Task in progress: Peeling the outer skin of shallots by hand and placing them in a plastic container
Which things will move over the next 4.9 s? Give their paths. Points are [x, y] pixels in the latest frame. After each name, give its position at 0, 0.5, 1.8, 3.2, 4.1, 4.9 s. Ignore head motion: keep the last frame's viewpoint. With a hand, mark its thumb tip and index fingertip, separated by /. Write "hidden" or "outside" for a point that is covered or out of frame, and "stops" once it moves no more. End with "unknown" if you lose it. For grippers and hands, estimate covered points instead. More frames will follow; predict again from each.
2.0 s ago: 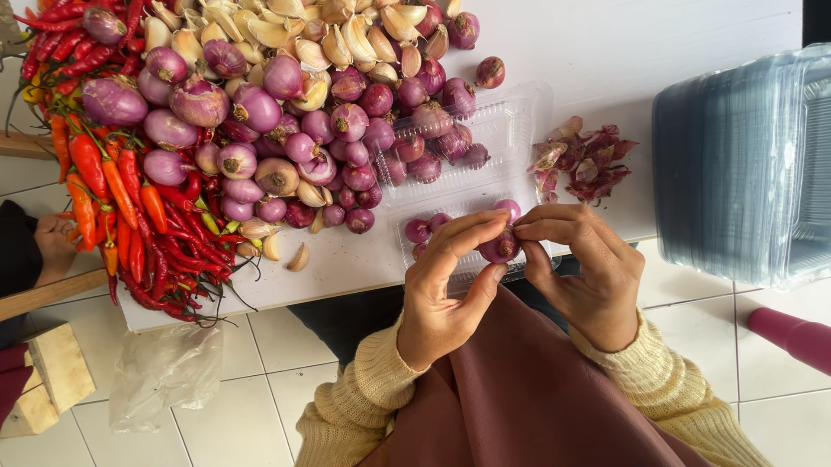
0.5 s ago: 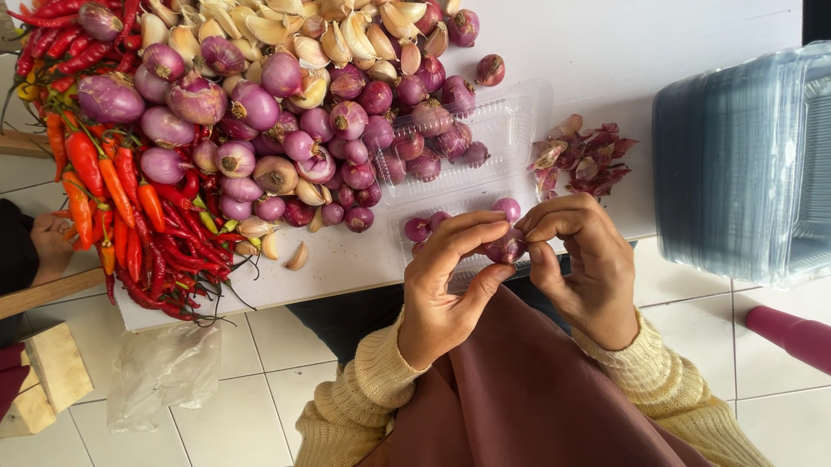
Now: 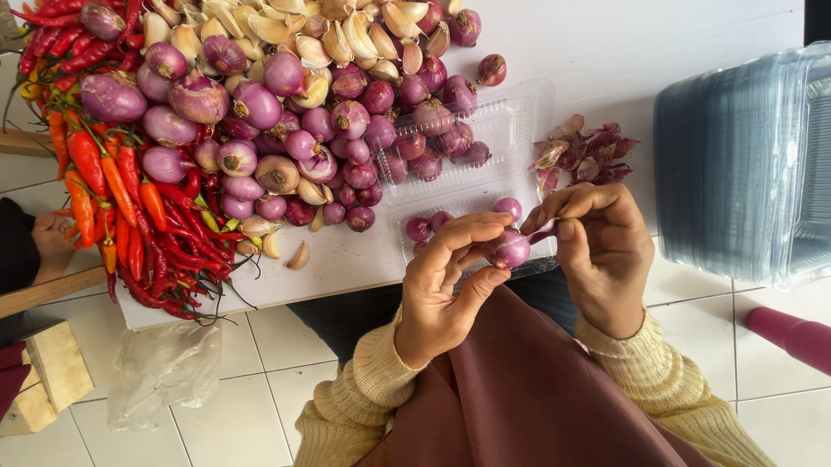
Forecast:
round purple shallot: [509, 249] [491, 243] [500, 242] [492, 238] [475, 227] [470, 218]
left hand: [507, 268]/[498, 228] [470, 250]/[496, 206] [506, 266]/[499, 219] [506, 264]/[487, 217] [481, 244]/[477, 205] [470, 233]/[473, 218]
right hand: [563, 221]/[567, 218] [562, 212]/[558, 225] [515, 252]/[521, 226] [514, 237]/[517, 225] [575, 197]/[558, 175] [508, 225]/[501, 202]

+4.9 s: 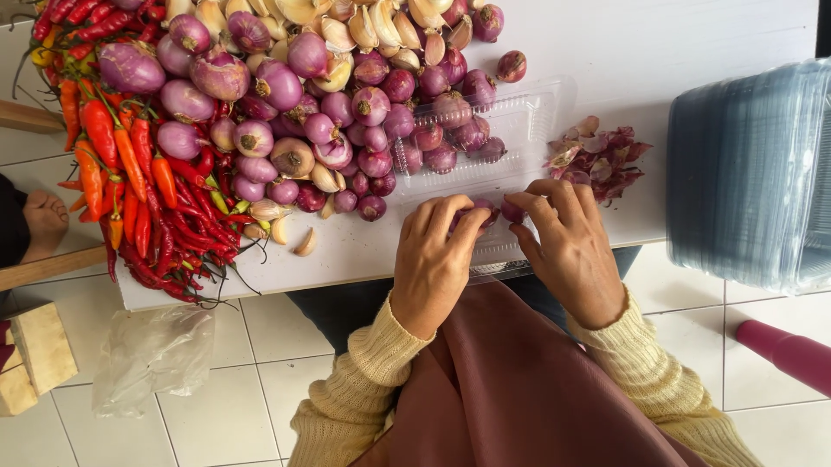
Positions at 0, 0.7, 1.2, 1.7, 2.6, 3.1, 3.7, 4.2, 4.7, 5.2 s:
left hand: [481, 228]/[484, 213] [477, 226]/[480, 204] [479, 225]/[480, 210] [478, 224]/[482, 219] [479, 226]/[480, 207] [482, 246]/[483, 208] [471, 255]/[477, 206] [373, 220]/[367, 215] [292, 200]/[266, 193] [297, 200]/[265, 198]
right hand: [518, 222]/[513, 199] [492, 220]/[492, 208] [587, 185]/[584, 179] [497, 224]/[494, 213] [571, 206]/[568, 202] [596, 175]/[598, 148] [633, 172]/[621, 144] [617, 166]/[605, 140] [520, 215]/[506, 213] [518, 217]/[504, 214]

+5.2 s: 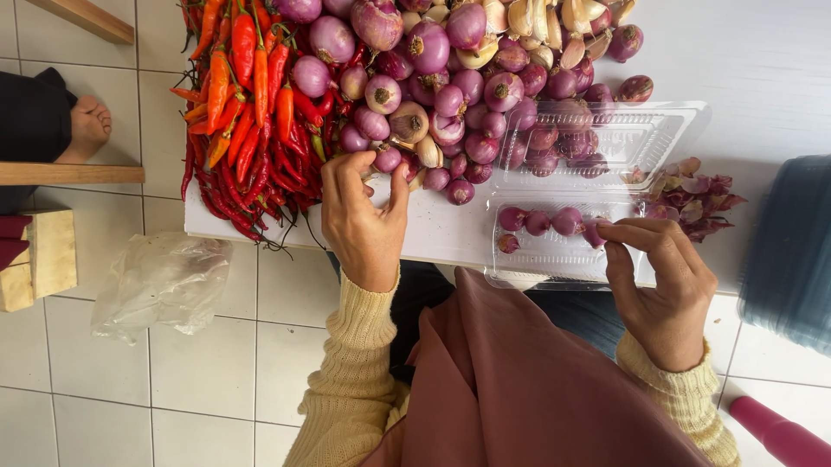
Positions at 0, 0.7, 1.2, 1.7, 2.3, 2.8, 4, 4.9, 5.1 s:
small purple shallot: [387, 158] [551, 243] [568, 257] [598, 245] [649, 246] [680, 247] [670, 248] [682, 236] [679, 242]
left hand: [397, 166]/[371, 156] [549, 263]/[549, 217] [553, 257]/[568, 235] [604, 263]/[609, 214] [661, 266]/[660, 217] [681, 261]/[684, 224] [678, 253]/[678, 246] [670, 248]/[674, 214] [663, 255]/[664, 218]
right hand: [615, 235]/[606, 229] [586, 252]/[584, 239] [595, 262]/[597, 249] [625, 244]/[620, 238] [679, 238]/[672, 232] [729, 240]/[708, 238] [705, 243]/[700, 235] [721, 240]/[723, 230] [723, 236]/[721, 234]

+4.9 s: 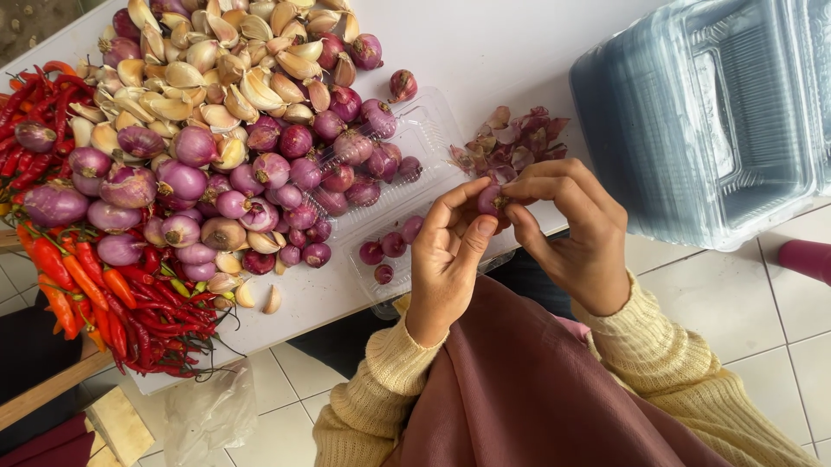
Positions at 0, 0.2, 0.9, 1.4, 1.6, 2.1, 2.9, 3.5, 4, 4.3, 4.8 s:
left hand: [491, 216]/[487, 178] [492, 223]/[481, 186] [495, 224]/[480, 186] [485, 225]/[481, 187] [489, 225]/[482, 186] [488, 226]/[481, 189] [488, 227]/[484, 188] [475, 227]/[478, 186] [489, 229]/[476, 191] [495, 229]/[480, 192] [484, 231]/[476, 192]
right hand: [509, 196]/[508, 185] [514, 189]/[510, 189] [514, 192]/[514, 194] [515, 205]/[509, 194] [513, 194]/[507, 193] [514, 203]/[510, 191] [545, 186]/[513, 195] [539, 166]/[511, 165] [504, 203]/[501, 203] [510, 198]/[508, 203] [532, 209]/[502, 201]

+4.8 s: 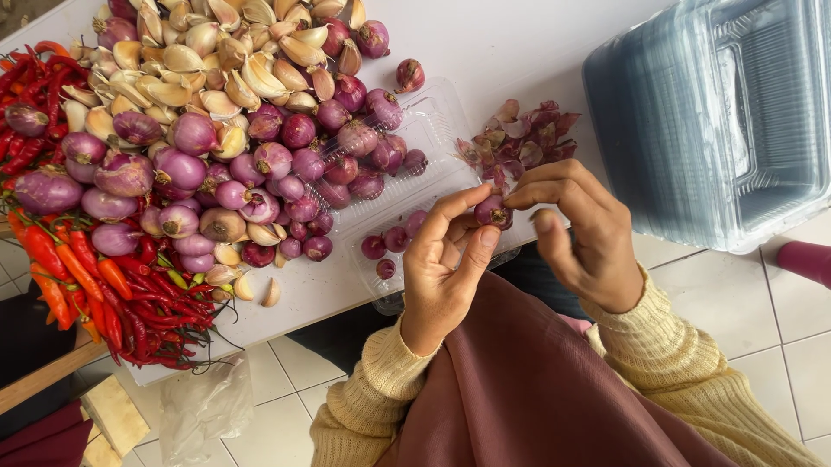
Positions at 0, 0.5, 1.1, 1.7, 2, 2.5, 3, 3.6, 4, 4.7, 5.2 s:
small purple shallot: [492, 213] [496, 215] [494, 213] [501, 223] [489, 220] [490, 215] [489, 221] [487, 221] [495, 219] [482, 215] [472, 212]
left hand: [490, 229]/[482, 189] [501, 233]/[484, 196] [498, 229]/[484, 192] [482, 227]/[492, 191] [469, 227]/[484, 197] [486, 229]/[484, 186] [494, 231]/[485, 188] [498, 231]/[483, 189] [503, 234]/[489, 189] [461, 223]/[479, 187] [458, 221]/[470, 186]
right hand: [542, 208]/[510, 199] [520, 195]/[513, 198] [517, 197]/[518, 205] [556, 168]/[533, 179] [528, 172]/[530, 172] [517, 196]/[516, 177] [505, 205]/[497, 197] [507, 204]/[499, 202] [520, 192]/[507, 195] [553, 156]/[524, 149] [538, 155]/[524, 150]

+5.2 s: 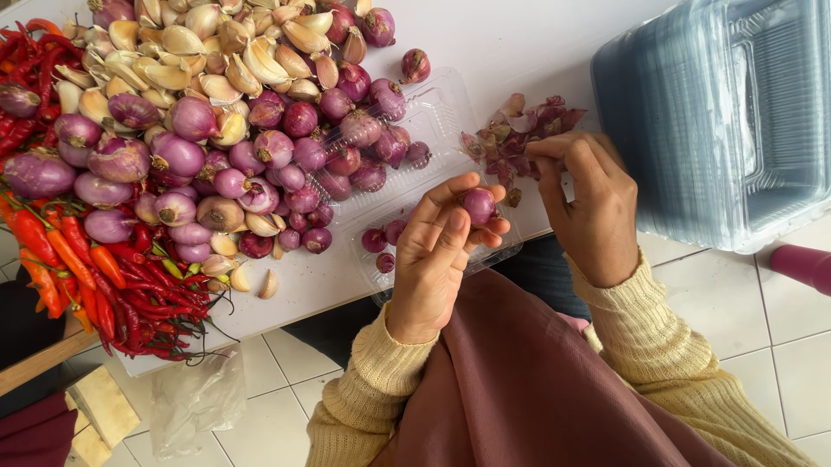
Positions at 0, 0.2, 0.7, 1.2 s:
small purple shallot: [476, 206] [472, 205] [388, 227] [410, 265]
left hand: [462, 215]/[475, 180] [452, 213]/[470, 179] [394, 243]/[369, 207] [415, 269]/[413, 258]
right hand: [544, 150]/[530, 145] [526, 157]/[531, 152] [495, 187]/[488, 185] [428, 241]/[421, 240]

